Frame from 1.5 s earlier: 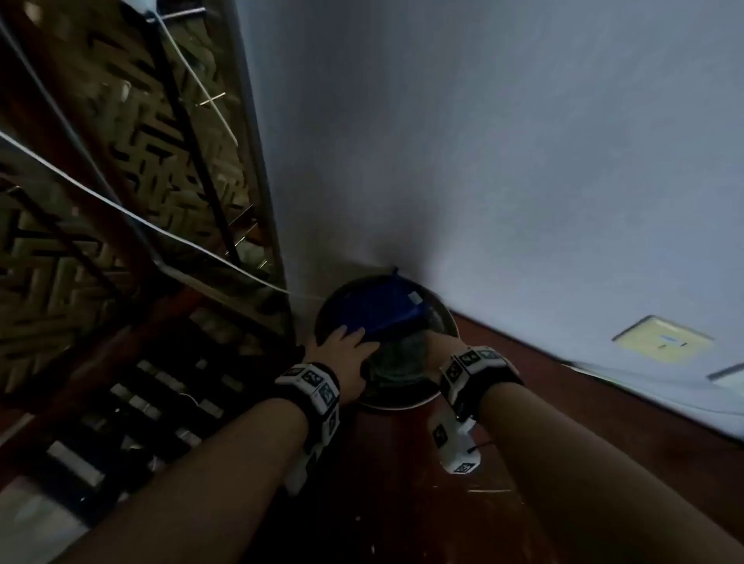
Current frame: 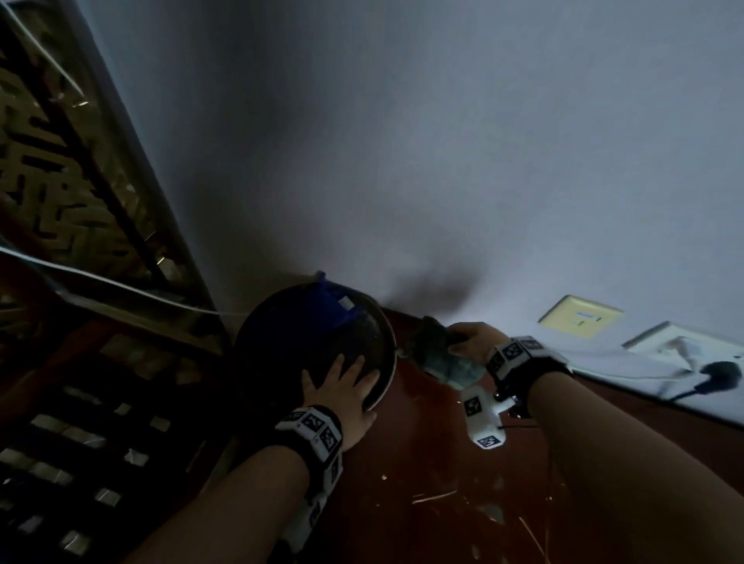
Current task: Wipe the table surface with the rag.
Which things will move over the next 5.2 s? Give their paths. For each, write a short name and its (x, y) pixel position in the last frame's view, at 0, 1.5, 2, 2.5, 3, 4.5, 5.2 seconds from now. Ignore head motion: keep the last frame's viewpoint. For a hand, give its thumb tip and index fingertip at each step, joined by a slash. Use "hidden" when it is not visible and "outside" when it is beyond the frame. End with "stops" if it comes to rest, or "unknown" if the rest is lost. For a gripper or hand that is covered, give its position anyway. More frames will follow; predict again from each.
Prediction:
dark green rag: (442, 354) (411, 338) (447, 337) (412, 356) (456, 352) (416, 386) (426, 395)
left hand: (374, 409)/(379, 370) (375, 408)/(377, 372) (374, 407)/(375, 373) (371, 406)/(374, 376) (362, 412)/(365, 373) (313, 427)/(323, 400) (267, 450)/(303, 409)
right hand: (453, 351)/(443, 340) (408, 371)/(406, 339) (477, 355)/(456, 332) (410, 393)/(393, 361) (477, 371)/(452, 344) (390, 428)/(404, 387) (445, 423)/(433, 385)

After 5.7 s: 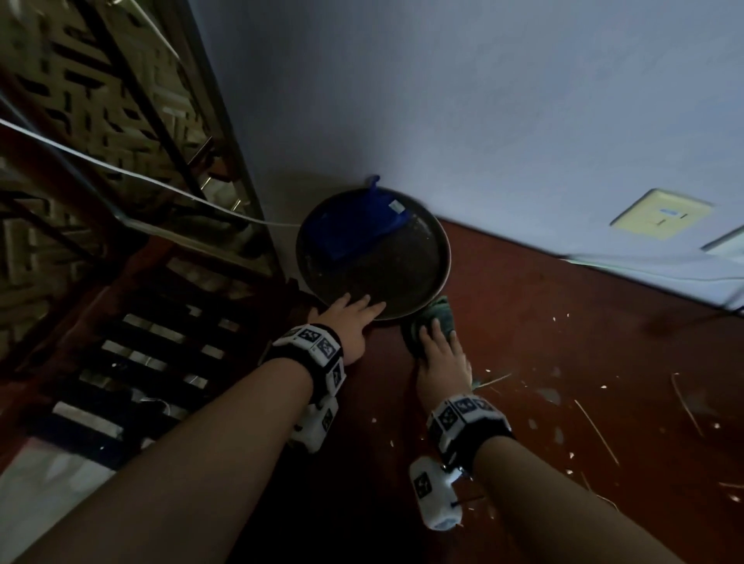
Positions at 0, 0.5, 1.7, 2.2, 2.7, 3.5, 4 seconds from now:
dark green rag: (429, 327) (458, 320) (411, 340) (343, 372) (387, 341) (316, 440) (397, 345)
left hand: (351, 334)/(382, 303) (324, 394)/(334, 351) (314, 439)/(315, 386) (301, 433)/(315, 389) (296, 427)/(310, 384) (282, 466)/(272, 391) (281, 478)/(286, 398)
right hand: (424, 356)/(423, 321) (450, 354)/(461, 315) (385, 373)/(411, 334) (363, 397)/(340, 364) (356, 378)/(387, 339) (356, 449)/(315, 434) (378, 375)/(400, 336)

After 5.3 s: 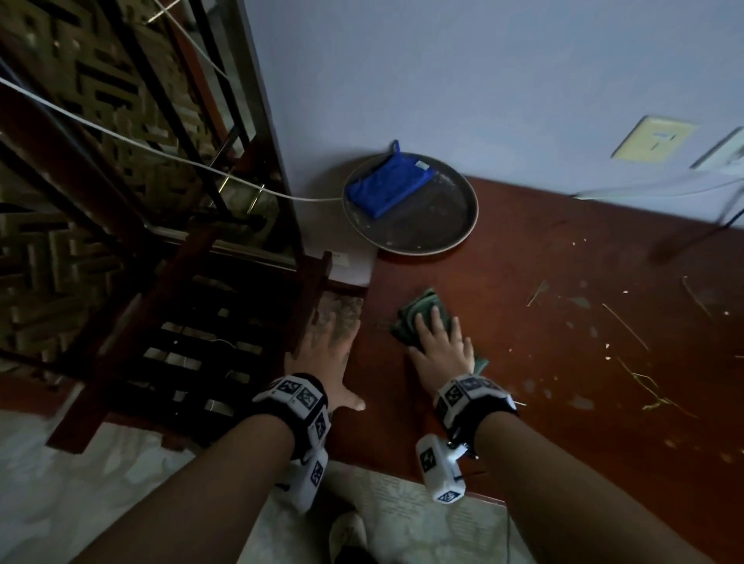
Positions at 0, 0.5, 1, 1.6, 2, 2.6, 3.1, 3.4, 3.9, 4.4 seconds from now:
dark green rag: (422, 320) (403, 384) (381, 340) (417, 397) (397, 391) (427, 400) (466, 410) (449, 415) (489, 446) (513, 491)
left hand: (361, 406)/(357, 320) (408, 434)/(415, 356) (406, 358)/(412, 326) (421, 426)/(441, 391) (419, 422)/(416, 382) (427, 436)/(429, 397) (477, 456)/(476, 412) (420, 440)/(450, 400) (475, 483)/(487, 444) (477, 510)/(517, 494)
right hand: (409, 345)/(417, 312) (434, 349)/(415, 333) (476, 352)/(453, 319) (496, 363)/(480, 340) (562, 478)/(542, 434) (570, 500)/(586, 447) (571, 501)/(585, 445) (571, 503)/(585, 446) (572, 502)/(585, 445) (599, 497)/(585, 450)

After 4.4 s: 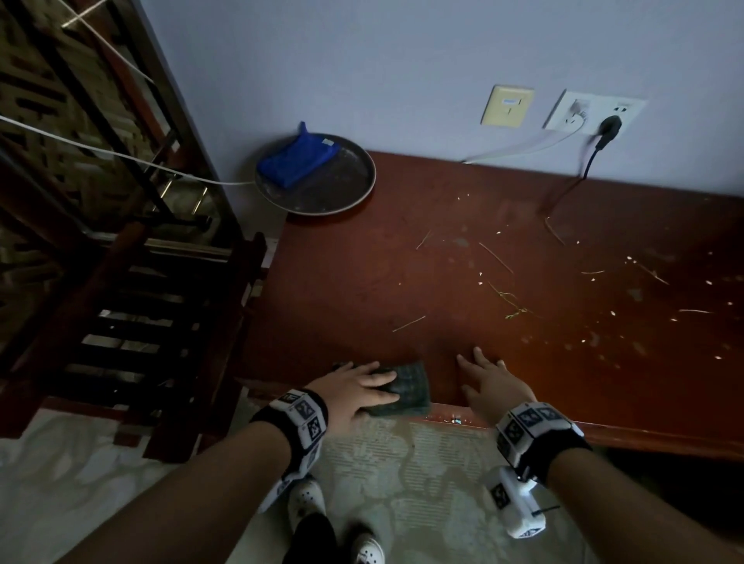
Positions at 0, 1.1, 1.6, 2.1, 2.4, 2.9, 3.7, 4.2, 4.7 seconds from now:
dark green rag: (395, 388) (339, 304) (377, 266) (403, 341) (355, 303) (417, 346) (398, 310) (368, 263) (382, 200)
left hand: (365, 406)/(400, 391) (330, 323)/(336, 295) (366, 289)/(382, 265) (371, 353)/(406, 346) (340, 323)/(357, 296) (395, 372)/(423, 348) (379, 340)/(396, 309) (337, 274)/(349, 253) (368, 251)/(374, 221)
right hand: (463, 383)/(457, 352) (484, 379)/(482, 350) (476, 377)/(480, 350) (483, 380)/(481, 351) (486, 380)/(480, 351) (487, 384)/(481, 353) (418, 348)/(397, 310) (367, 265)/(370, 245) (384, 218)/(386, 192)

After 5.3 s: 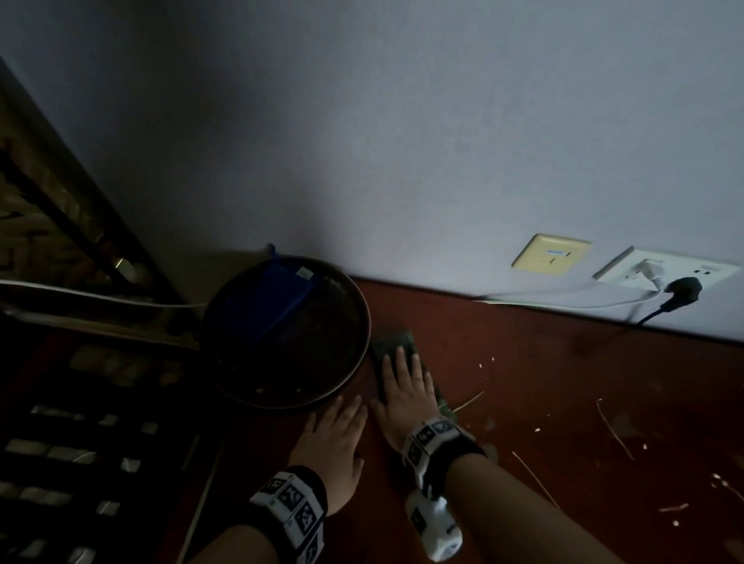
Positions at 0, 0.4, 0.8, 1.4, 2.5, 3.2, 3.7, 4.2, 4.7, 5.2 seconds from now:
dark green rag: (396, 362) (431, 312) (433, 318) (545, 339) (471, 350) (458, 307) (431, 375) (495, 318) (436, 400) (509, 330)
left hand: (363, 455)/(366, 402) (382, 439)/(387, 394) (397, 438)/(391, 391) (416, 415)/(412, 365) (407, 422)/(413, 370) (409, 422)/(413, 370) (393, 403)/(397, 361) (394, 411)/(400, 366) (389, 402)/(395, 361) (389, 413)/(399, 369)
right hand: (369, 398)/(385, 356) (403, 337)/(425, 309) (439, 338)/(432, 320) (564, 355)/(556, 324) (490, 352)/(475, 322) (460, 329)/(459, 300) (461, 377)/(421, 367) (502, 338)/(500, 310) (460, 406)/(423, 391) (520, 342)/(509, 318)

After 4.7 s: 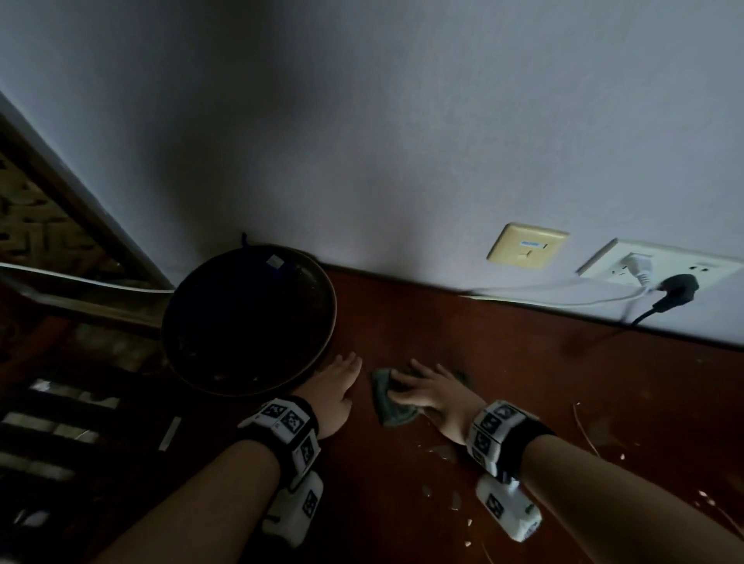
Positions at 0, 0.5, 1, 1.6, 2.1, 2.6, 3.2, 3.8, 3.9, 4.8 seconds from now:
dark green rag: (399, 395) (486, 327) (405, 346) (485, 344) (448, 376) (440, 426) (446, 388) (456, 451) (482, 431) (394, 520)
left hand: (347, 395)/(360, 354) (346, 406)/(362, 362) (344, 404)/(360, 363) (342, 406)/(361, 362) (345, 409)/(361, 364) (358, 479)/(363, 389) (352, 492)/(365, 396) (337, 514)/(358, 409) (337, 513)/(357, 409) (300, 556)/(316, 433)
right hand: (423, 403)/(386, 386) (496, 340)/(487, 313) (404, 369)/(391, 335) (505, 354)/(479, 328) (435, 399)/(435, 361) (463, 432)/(442, 408) (423, 416)/(434, 373) (477, 454)/(454, 425) (508, 444)/(486, 409) (425, 517)/(378, 495)

